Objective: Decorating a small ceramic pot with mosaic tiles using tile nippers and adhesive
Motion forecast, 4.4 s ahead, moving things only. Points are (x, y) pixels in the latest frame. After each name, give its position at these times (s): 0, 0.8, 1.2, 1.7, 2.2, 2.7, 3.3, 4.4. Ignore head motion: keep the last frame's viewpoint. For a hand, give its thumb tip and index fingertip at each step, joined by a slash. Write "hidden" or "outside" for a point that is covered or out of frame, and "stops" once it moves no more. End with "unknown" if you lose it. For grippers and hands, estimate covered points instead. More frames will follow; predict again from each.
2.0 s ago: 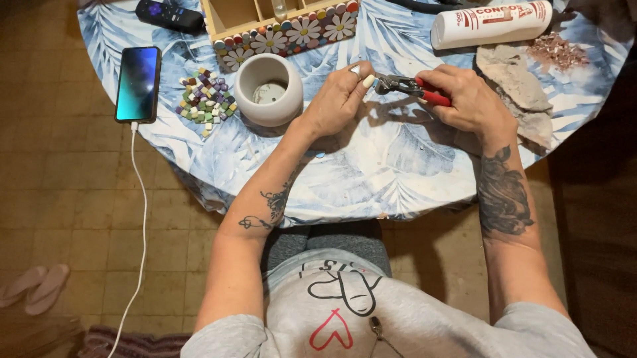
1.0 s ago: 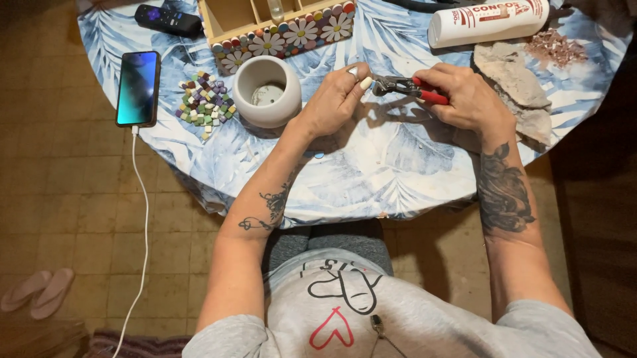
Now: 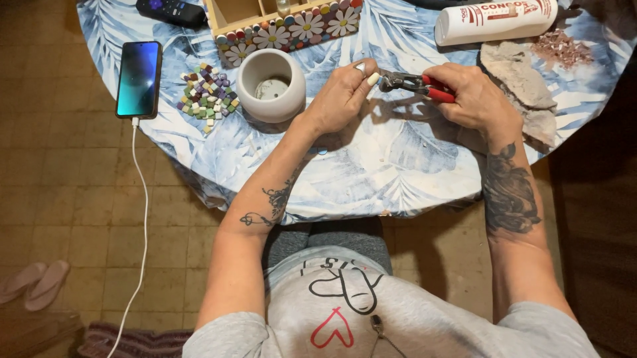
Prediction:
red-handled tile nippers: (415, 85) (430, 54) (427, 54) (430, 52) (427, 50) (405, 105) (399, 106) (411, 81)
small rounded blue tile piece: (379, 81) (378, 72) (377, 68) (375, 70) (377, 72) hidden hidden (388, 71)
left hand: (376, 74)/(364, 89) (376, 66)/(385, 75) (373, 66)/(386, 60) (354, 52)/(385, 64) (373, 75)/(388, 64) (391, 104)/(392, 54) (391, 103)/(401, 67) (385, 62)/(371, 83)
right hand: (442, 102)/(425, 76) (441, 80)/(439, 67) (439, 78)/(439, 62) (442, 76)/(440, 62) (437, 77)/(436, 55) (405, 109)/(394, 89) (396, 113)/(395, 90) (431, 96)/(427, 80)

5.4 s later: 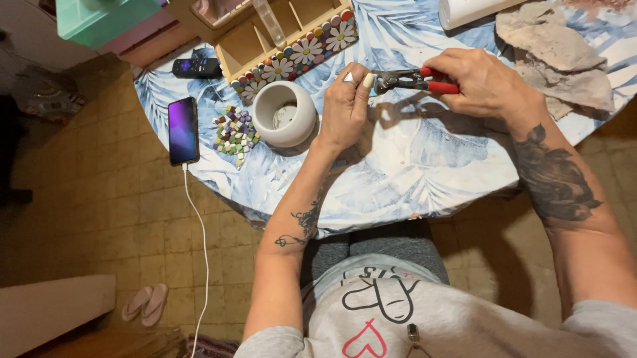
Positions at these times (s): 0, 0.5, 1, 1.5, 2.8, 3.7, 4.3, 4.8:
red-handled tile nippers: (413, 81) (415, 79) (415, 78) (414, 79) (416, 77) (425, 58) (398, 67) (398, 67)
small rounded blue tile piece: (374, 83) (375, 83) (376, 83) (376, 83) (376, 83) (356, 99) (349, 158) (344, 157)
left hand: (369, 76)/(365, 93) (367, 77)/(366, 93) (370, 77)/(366, 95) (371, 77)/(365, 94) (369, 77)/(362, 96) (346, 101)/(360, 108) (325, 163)/(332, 156) (307, 164)/(304, 151)
right hand: (435, 91)/(427, 70) (440, 92)/(427, 68) (438, 91)/(425, 68) (438, 93)/(428, 71) (440, 87)/(434, 77) (420, 83)/(441, 41) (348, 159)/(345, 152) (344, 161)/(349, 146)

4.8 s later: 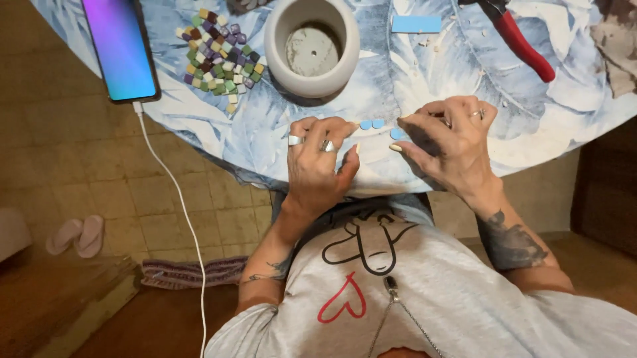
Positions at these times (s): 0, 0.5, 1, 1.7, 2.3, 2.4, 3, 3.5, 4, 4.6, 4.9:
small rounded blue tile piece: (397, 133) (392, 121) (379, 125) (352, 129) hidden hidden hidden hidden hidden (357, 135) (357, 135)
rectangular blue tile strip: (416, 24) (416, 24) (416, 24) (416, 24) (416, 24) hidden hidden hidden (466, 60) hidden hidden
beige rag: (617, 48) (617, 48) (617, 48) (617, 48) (617, 48) (617, 48) outside (449, 171) (502, 60) outside outside
left hand: (355, 143)/(355, 127) (356, 140)/(353, 121) (353, 138)/(351, 122) (323, 143)/(319, 124) (415, 114)/(435, 94) (414, 46)/(442, 6) (410, 40)/(436, 13) (478, 28)/(477, 26) (448, 81)/(443, 72) (468, 58)/(476, 50) (443, 83)/(469, 62)
right hand: (397, 138)/(407, 120) (395, 123)/(399, 117) (380, 125)/(384, 121) (352, 135)/(355, 120) (523, 33)/(553, 15) (518, 26)/(542, 15) (633, 23)/outside (431, 189)/(411, 172) (458, 68)/(461, 42) (536, 29)/(567, 22) (516, 18)/(540, 26)

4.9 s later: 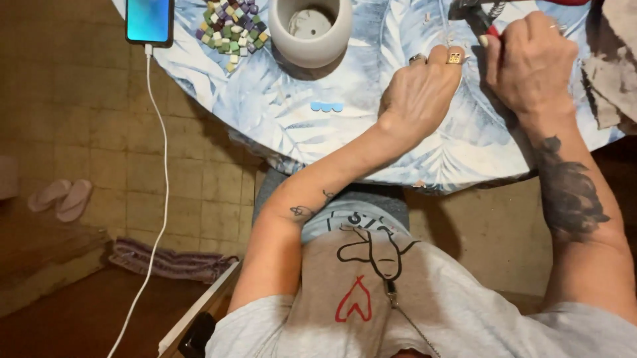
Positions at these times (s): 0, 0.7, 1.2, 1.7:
red-handled tile nippers: (490, 22) outside outside outside
rectangular blue tile strip: hidden (464, 53) (433, 7) (436, 2)
left hand: (423, 80)/(446, 61) (459, 52)/(470, 32) (440, 5)/(436, 2) (443, 1)/outside
right hand: (492, 33)/(514, 45) outside/(597, 14) outside (524, 16)/outside

